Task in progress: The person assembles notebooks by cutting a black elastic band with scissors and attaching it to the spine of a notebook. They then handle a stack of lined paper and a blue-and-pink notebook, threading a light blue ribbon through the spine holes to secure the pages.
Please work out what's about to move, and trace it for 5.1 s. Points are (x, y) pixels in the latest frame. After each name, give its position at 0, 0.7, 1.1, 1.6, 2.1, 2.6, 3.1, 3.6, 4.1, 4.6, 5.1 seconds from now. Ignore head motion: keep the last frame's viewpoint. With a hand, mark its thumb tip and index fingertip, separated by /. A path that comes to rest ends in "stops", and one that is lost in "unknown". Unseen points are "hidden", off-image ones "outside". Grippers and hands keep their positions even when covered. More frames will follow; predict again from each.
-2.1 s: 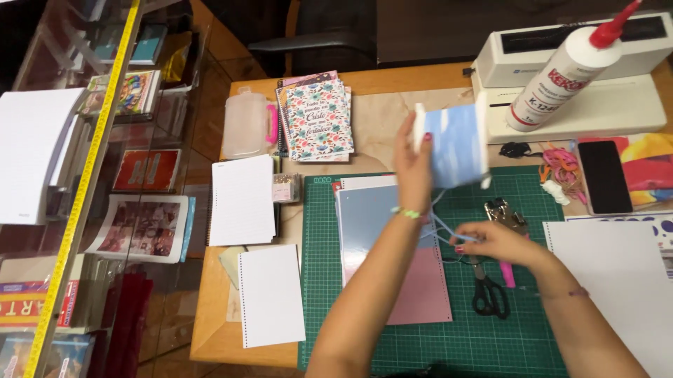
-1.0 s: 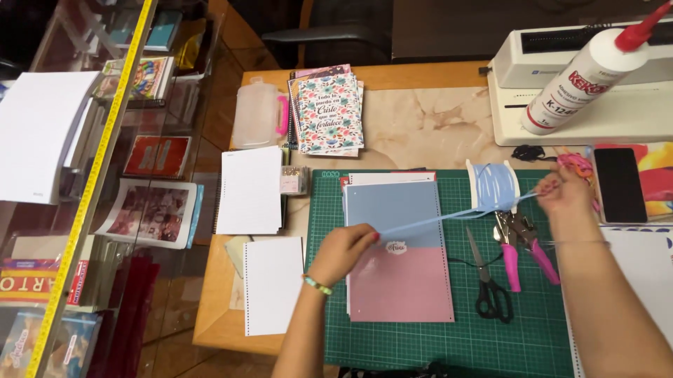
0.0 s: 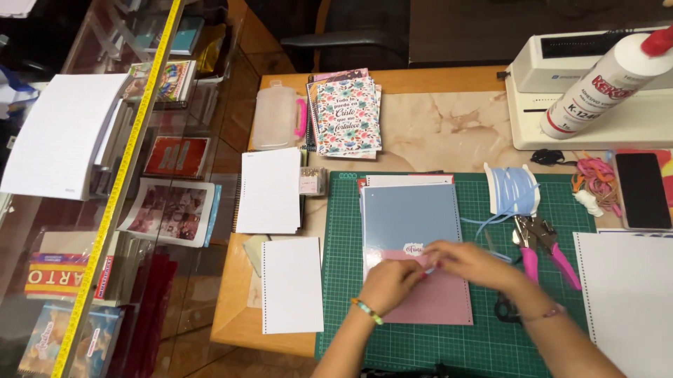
blue-and-pink notebook: (415, 252) (415, 251) (415, 252) (415, 210) (393, 225) (406, 231) (413, 227) (410, 217) (412, 215) (406, 217) (406, 213)
light blue ribbon strand: (431, 267) (490, 241) (490, 241) (490, 241) (490, 241) (490, 241) (490, 241) (490, 241) (490, 241) (492, 246) (494, 252)
left hand: (426, 272)/(426, 278) (389, 269)/(364, 245) (377, 249)/(358, 237) (387, 224)/(382, 200) (384, 233)/(395, 218) (345, 238)/(344, 222) (357, 237)/(339, 229) (357, 226)/(342, 208) (345, 222)/(304, 180) (464, 219)/(461, 210) (451, 212)/(477, 202)
right hand: (435, 264)/(421, 255) (452, 265)/(464, 242) (450, 266)/(459, 240) (486, 233)/(495, 207) (516, 217)/(533, 186) (466, 241)/(466, 223) (469, 238)/(476, 226) (457, 234)/(458, 209) (458, 230)/(462, 224) (464, 231)/(473, 208) (506, 249)/(487, 244)

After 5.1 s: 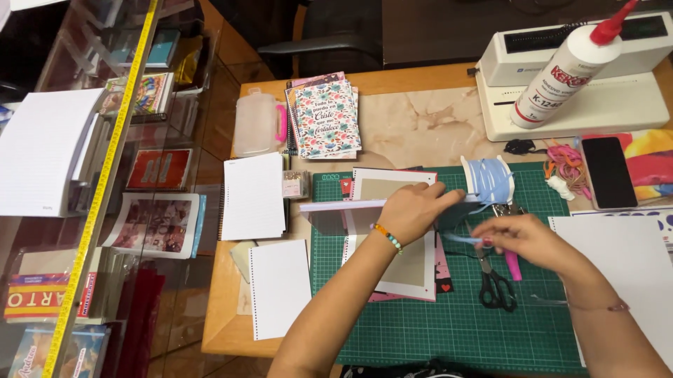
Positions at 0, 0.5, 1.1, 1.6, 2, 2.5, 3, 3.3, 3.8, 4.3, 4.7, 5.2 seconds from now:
light blue ribbon strand: (466, 239) (482, 220) (486, 223) (479, 220) (481, 218) (489, 219) (480, 219) (481, 212) (490, 210) (492, 208) (496, 208) (499, 208)
left hand: (433, 208)/(456, 196) (437, 207)/(447, 200) (443, 207)/(456, 192) (445, 205)/(457, 190) (444, 206)/(458, 191) (444, 205)/(458, 191) (444, 205)/(458, 191) (444, 204)/(458, 190) (443, 204)/(458, 189) (459, 210)/(456, 192) (463, 209)/(454, 196) (465, 210)/(454, 199)
right hand: (488, 240)/(470, 236) (481, 217)/(478, 212) (479, 215)/(475, 213) (468, 220)/(464, 217) (475, 219)/(468, 216) (475, 211)/(476, 211) (475, 215)/(469, 216) (475, 216)/(467, 215) (474, 206)/(486, 196) (474, 208)/(477, 195) stops

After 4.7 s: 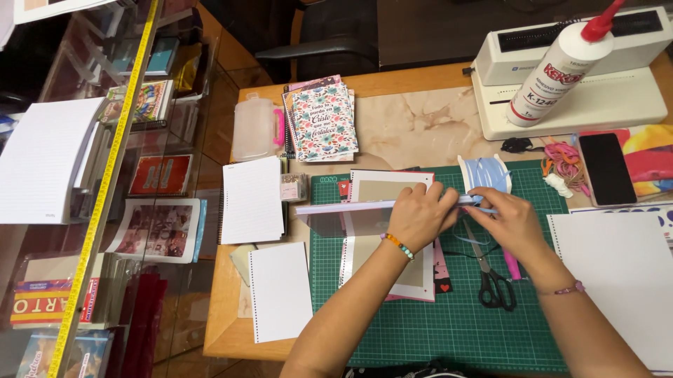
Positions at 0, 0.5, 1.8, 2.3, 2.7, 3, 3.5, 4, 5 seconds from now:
blue-and-pink notebook: (386, 212) (386, 213) (386, 213) (387, 213) (383, 209) (378, 208) (395, 185) (426, 203) (425, 222)
light blue ribbon strand: (477, 205) (478, 205) (470, 199) (470, 200) (466, 203) (463, 194) (415, 161) (356, 190) (355, 222)
left hand: (457, 207)/(448, 195) (459, 209)/(448, 198) (461, 207)/(448, 204) (462, 209)/(451, 203) (455, 201)/(453, 194) (449, 194)/(446, 189) (399, 165)/(390, 150) (345, 197)/(342, 184) (347, 229)/(350, 222)
right hand: (470, 209)/(472, 195) (471, 209)/(470, 194) (468, 187)/(465, 185) (474, 186)/(459, 186) (473, 217)/(479, 176) (454, 203)/(480, 164) (436, 172)/(479, 130) (457, 212)/(473, 191) (444, 234)/(457, 218)

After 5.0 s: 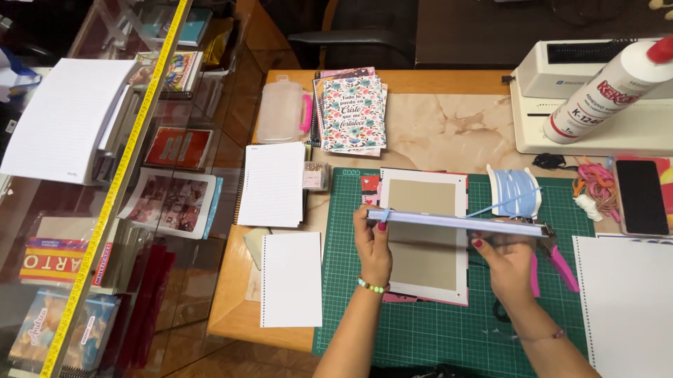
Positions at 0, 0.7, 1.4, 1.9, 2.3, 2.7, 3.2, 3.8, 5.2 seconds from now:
blue-and-pink notebook: (456, 224) (450, 200) (447, 190) (449, 193) (449, 195) (446, 196) stops
light blue ribbon strand: (386, 215) (385, 185) (385, 169) (387, 173) (383, 176) (385, 174) (388, 173) (387, 173) (383, 185)
left hand: (378, 222)/(381, 215) (378, 192)/(380, 184) (380, 177)/(380, 171) (380, 180)/(381, 175) (382, 186)/(381, 178) (379, 188)/(381, 177) (390, 187)/(382, 173) (386, 184)/(382, 174) (383, 184)/(389, 180)
right hand: (471, 239)/(487, 224) (471, 206)/(484, 195) (471, 194)/(481, 176) (413, 196)/(415, 175) (389, 184)/(388, 172) (387, 182)/(387, 171) (390, 181)/(387, 171) (387, 185)/(388, 170) (385, 196)/(394, 185)

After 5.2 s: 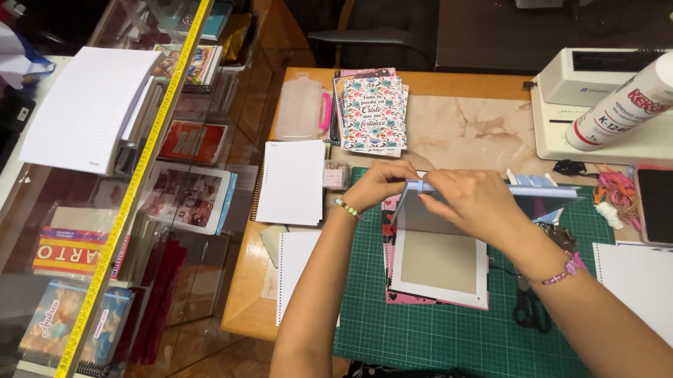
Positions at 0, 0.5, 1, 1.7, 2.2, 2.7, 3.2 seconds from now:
light blue ribbon strand: (419, 187) (417, 185) (414, 186) (417, 181) (409, 187) (435, 181) (422, 172)
left hand: (415, 187)/(422, 182) (405, 191)/(408, 190) (407, 199)/(409, 183) (409, 177)/(409, 175) (401, 188)/(401, 189) (413, 171)/(427, 177) (408, 163)/(419, 182)

